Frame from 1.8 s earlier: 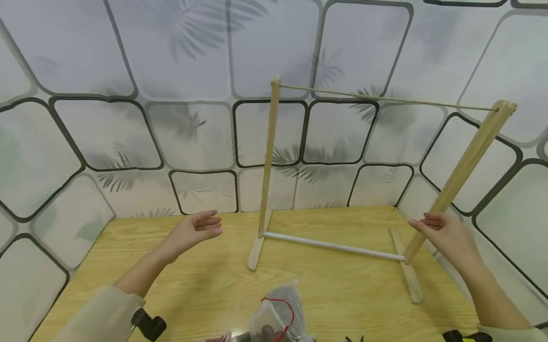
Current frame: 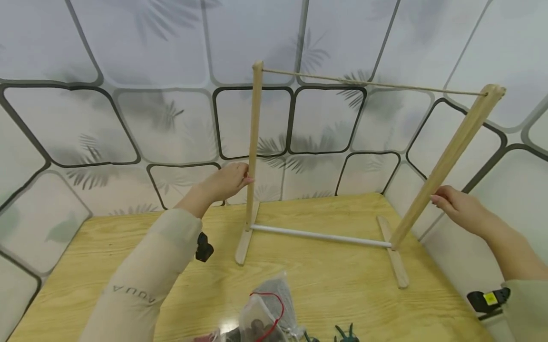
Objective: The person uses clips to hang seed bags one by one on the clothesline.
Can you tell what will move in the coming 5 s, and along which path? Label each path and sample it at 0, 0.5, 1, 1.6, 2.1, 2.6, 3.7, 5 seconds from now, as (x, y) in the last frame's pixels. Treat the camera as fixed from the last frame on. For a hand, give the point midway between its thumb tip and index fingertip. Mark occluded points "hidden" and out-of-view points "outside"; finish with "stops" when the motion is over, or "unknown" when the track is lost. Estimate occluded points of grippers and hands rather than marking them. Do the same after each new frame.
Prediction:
wooden clothesline rack: (320, 236) (320, 237) (316, 238) (303, 242) (293, 246) (283, 251) (254, 266) (252, 269)
left hand: (251, 179) (248, 184) (241, 185) (221, 193) (206, 201) (191, 211) (149, 235) (142, 248)
right hand: (431, 195) (424, 199) (418, 199) (400, 202) (388, 201) (378, 201) (351, 209) (354, 217)

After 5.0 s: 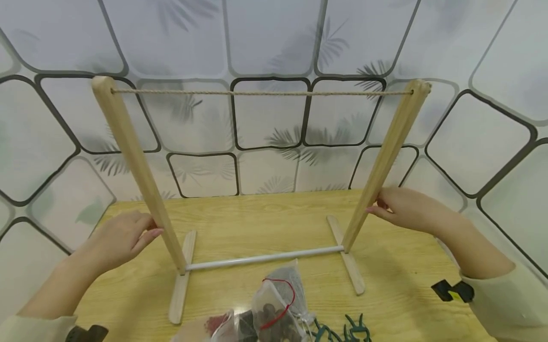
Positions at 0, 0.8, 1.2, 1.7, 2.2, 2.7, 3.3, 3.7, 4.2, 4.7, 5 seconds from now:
mesh bag of gray seeds: (289, 282) (289, 282) (289, 282) (289, 282) (289, 282) (298, 295) (296, 289) (296, 284) (311, 283) (308, 251) (309, 223)
green plastic clip: (357, 330) (357, 330) (357, 330) (357, 330) (357, 330) (357, 330) (356, 324) (351, 314) (348, 293) (359, 251) (373, 226)
left hand: (164, 232) (202, 267) (230, 273) (269, 271) (296, 279) (305, 303) (298, 291) (301, 282) (313, 271) (310, 236) (312, 208)
right hand: (368, 211) (358, 261) (357, 281) (364, 297) (360, 308) (354, 316) (349, 312) (346, 304) (344, 281) (361, 243) (376, 218)

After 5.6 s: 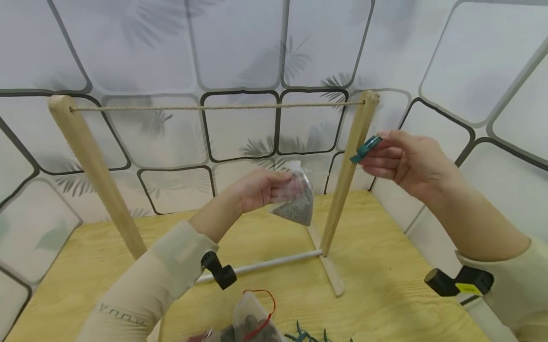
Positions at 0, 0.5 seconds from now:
mesh bag of gray seeds: (295, 199) (306, 179)
green plastic clip: (366, 149) (354, 66)
left hand: (294, 177) (305, 153)
right hand: (374, 138) (367, 51)

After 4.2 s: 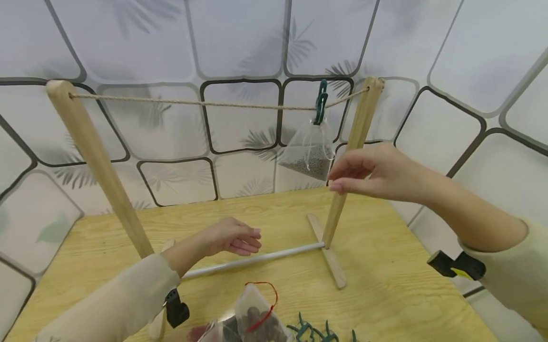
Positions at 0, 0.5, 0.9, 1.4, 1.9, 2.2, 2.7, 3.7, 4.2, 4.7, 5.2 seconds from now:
seed bag with red drawstring: (258, 316) (258, 316) (258, 316) (261, 316) (264, 316) (263, 316) (265, 316) (268, 310) (262, 282) (256, 246) (249, 216)
green plastic clip: (355, 337) (355, 337) (355, 337) (355, 337) (355, 337) (355, 337) (355, 337) (344, 321) (330, 291) (316, 251) (304, 212)
left hand: (260, 234) (246, 258) (240, 277) (245, 298) (254, 290) (253, 292) (256, 292) (258, 283) (252, 260) (248, 225) (240, 194)
right hand: (332, 188) (326, 263) (353, 307) (374, 329) (358, 331) (363, 337) (359, 341) (346, 307) (335, 277) (320, 234) (313, 187)

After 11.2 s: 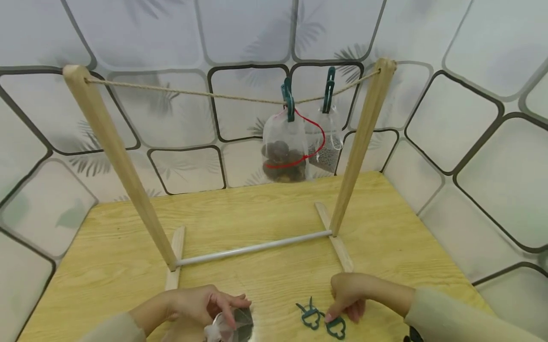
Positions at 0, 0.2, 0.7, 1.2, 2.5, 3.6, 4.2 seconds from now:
mesh bag of black seeds: (235, 326) (235, 321) (233, 302) (233, 291) (231, 263) (228, 203) (233, 178)
green plastic clip: (335, 326) (335, 325) (340, 314) (342, 304) (313, 262) (277, 232) (249, 136)
left hand: (230, 327) (234, 315) (236, 284) (237, 277) (231, 246) (228, 179) (236, 151)
right hand: (336, 314) (333, 314) (328, 306) (329, 302) (313, 254) (280, 212) (257, 116)

